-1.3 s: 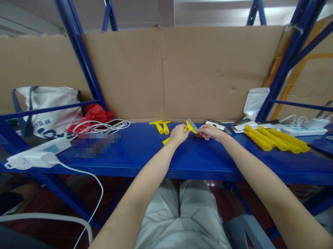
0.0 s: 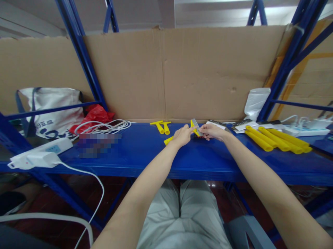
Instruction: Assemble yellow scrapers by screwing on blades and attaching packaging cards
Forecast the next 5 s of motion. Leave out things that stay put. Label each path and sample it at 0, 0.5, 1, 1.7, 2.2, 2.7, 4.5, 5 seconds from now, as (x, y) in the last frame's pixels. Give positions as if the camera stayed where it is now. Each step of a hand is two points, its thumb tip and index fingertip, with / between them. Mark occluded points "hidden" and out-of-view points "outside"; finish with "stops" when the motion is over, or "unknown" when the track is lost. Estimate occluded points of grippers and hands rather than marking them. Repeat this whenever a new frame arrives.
metal scraper blade: (197, 126) (198, 127) (204, 132) (202, 129) (202, 129) (201, 129) (201, 133) (201, 134)
yellow blade clamp plate: (209, 129) (209, 129) (209, 129) (209, 129) (209, 129) (209, 129) (212, 128) (215, 124)
left hand: (192, 132)/(196, 127) (194, 133)/(198, 128) (198, 135)/(203, 130) (196, 132)/(199, 127) (196, 133)/(200, 127) (195, 134)/(199, 127) (195, 136)/(198, 132) (195, 135)/(198, 132)
right hand: (198, 130)/(201, 131) (198, 129)/(201, 131) (199, 126)/(202, 128) (221, 132)/(218, 130) (217, 131)/(215, 128) (214, 126)/(212, 122) (213, 131)/(215, 131) (220, 119)/(219, 121)

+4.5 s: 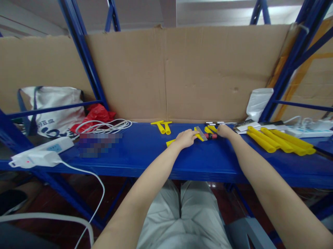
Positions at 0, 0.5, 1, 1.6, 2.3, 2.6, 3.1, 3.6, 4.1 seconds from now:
yellow blade clamp plate: (213, 129) (217, 124) (212, 124) (205, 125) (198, 129) (197, 129) (198, 132) (198, 130) (195, 127)
left hand: (196, 136)/(199, 133) (196, 136)/(199, 132) (196, 136)/(198, 132) (193, 135)/(195, 129) (194, 135)/(193, 125) (194, 135)/(193, 124) (194, 135)/(195, 129) stops
right hand: (214, 131)/(216, 132) (221, 119)/(221, 122) unknown

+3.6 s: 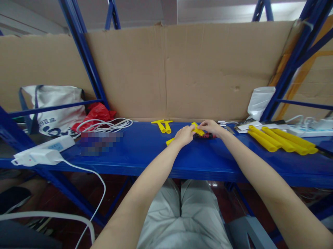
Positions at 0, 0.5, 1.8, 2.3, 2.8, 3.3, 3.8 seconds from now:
yellow blade clamp plate: (198, 129) (196, 126) (204, 133) stops
left hand: (193, 133)/(195, 129) (192, 131)/(194, 129) (199, 135)/(202, 132) stops
right hand: (196, 127)/(200, 128) (195, 127)/(199, 131) (224, 131)/(221, 128) (221, 131)/(220, 130) unknown

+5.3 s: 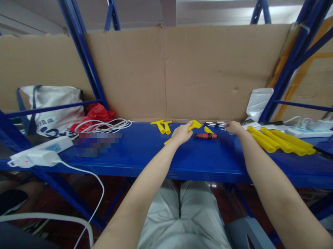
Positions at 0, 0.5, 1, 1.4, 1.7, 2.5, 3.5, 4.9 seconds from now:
yellow scraper handle: (183, 133) (182, 133) (184, 137) stops
metal scraper blade: hidden (189, 112) (193, 119) (193, 120) (194, 120) (194, 124) hidden (192, 121)
yellow blade clamp plate: (196, 124) (188, 116) (192, 122) (192, 123) (193, 124) (193, 127) (191, 126) (191, 124)
left hand: (190, 131)/(192, 121) (189, 126)/(189, 125) (192, 130)/(191, 129) stops

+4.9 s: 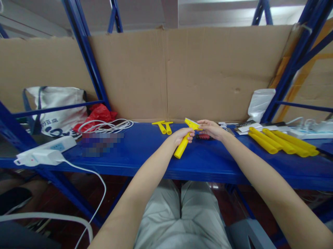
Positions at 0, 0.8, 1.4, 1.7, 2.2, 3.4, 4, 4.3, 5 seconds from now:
yellow blade clamp plate: (193, 124) (192, 124) (191, 124) (190, 125) (187, 124) (185, 126) stops
red and black screwdriver: (206, 136) (206, 136) (206, 136) (206, 136) (207, 130) (215, 116) stops
right hand: (198, 128)/(198, 123) (198, 129)/(198, 123) (198, 127)/(198, 124) (209, 139)/(210, 135) (211, 131)/(213, 132) (223, 104)/(224, 110) stops

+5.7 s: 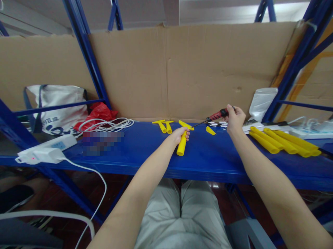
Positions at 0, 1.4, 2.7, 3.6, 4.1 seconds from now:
red and black screwdriver: (219, 115) (213, 116) stops
right hand: (227, 102)/(228, 109) (221, 105)/(225, 110) stops

